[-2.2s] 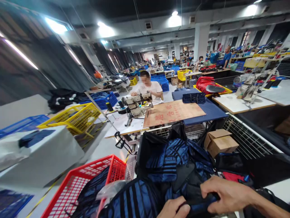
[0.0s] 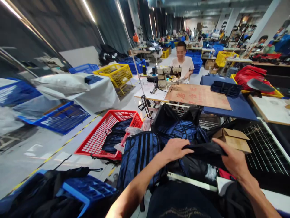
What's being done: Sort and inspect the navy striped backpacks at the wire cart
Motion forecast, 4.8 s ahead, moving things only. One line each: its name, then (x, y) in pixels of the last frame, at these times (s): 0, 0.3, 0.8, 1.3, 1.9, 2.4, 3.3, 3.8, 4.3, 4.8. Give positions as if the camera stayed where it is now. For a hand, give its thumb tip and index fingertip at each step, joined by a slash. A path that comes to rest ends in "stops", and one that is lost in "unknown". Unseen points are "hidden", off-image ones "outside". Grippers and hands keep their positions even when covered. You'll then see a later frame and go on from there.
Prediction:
navy striped backpack: (204, 159) (217, 158) (204, 156) (194, 158) (200, 158) (193, 151) (195, 153) (192, 159) (185, 148) (188, 155)
left hand: (192, 154)/(189, 150) (179, 180)/(173, 170) (164, 135)/(167, 134) (187, 149)/(196, 145) (185, 154)/(182, 149) (171, 132)/(173, 131) (184, 145)/(187, 146) (177, 136)/(176, 140) (200, 151)/(197, 152) (183, 134)/(183, 137)
right hand: (223, 153)/(212, 142) (249, 138)/(245, 132) (245, 141)/(243, 137) (208, 156)/(206, 140) (218, 155)/(212, 140) (220, 148)/(216, 138) (213, 152)/(210, 143) (216, 172)/(209, 164) (202, 164)/(200, 152) (203, 166)/(198, 154)

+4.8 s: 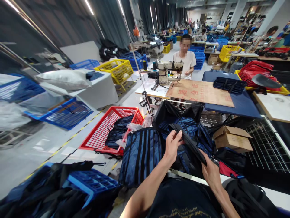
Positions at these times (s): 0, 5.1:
navy striped backpack: (190, 127) (177, 133)
right hand: (203, 161)/(198, 150) (175, 132)/(174, 133)

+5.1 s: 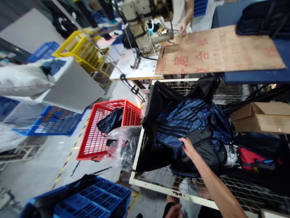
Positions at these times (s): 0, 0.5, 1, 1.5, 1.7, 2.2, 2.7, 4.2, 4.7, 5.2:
navy striped backpack: (184, 133) (185, 198) outside outside outside outside hidden hidden hidden hidden
right hand: (179, 136)/(179, 136) (215, 203)/(196, 190) unknown

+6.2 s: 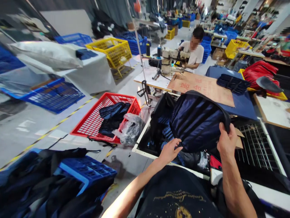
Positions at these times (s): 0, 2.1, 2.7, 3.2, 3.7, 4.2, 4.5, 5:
navy striped backpack: (198, 123) (157, 137) (144, 143) stops
navy striped backpack: (182, 123) (182, 123) (179, 133) (181, 131) (183, 147) (190, 145) (193, 144) (191, 145)
left hand: (182, 148)/(182, 143) (43, 139)/(31, 153) (114, 158)/(106, 159) unknown

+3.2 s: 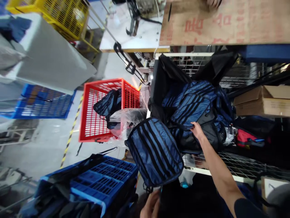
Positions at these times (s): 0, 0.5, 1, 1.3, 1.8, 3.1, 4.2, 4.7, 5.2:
navy striped backpack: (197, 115) (224, 183) (243, 179) outside outside hidden hidden hidden outside
right hand: (192, 121)/(191, 122) (247, 187)/(244, 181) outside/(272, 196) outside outside unknown

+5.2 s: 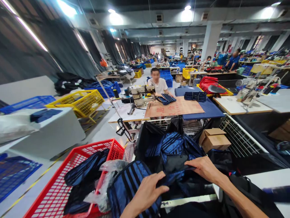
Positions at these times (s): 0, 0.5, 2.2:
navy striped backpack: (184, 183) (179, 175) (197, 167)
left hand: (163, 186)/(165, 180) (155, 162)/(157, 162) (154, 148)/(159, 151)
right hand: (192, 167)/(183, 166) (195, 160)/(189, 157) (208, 149)/(203, 143)

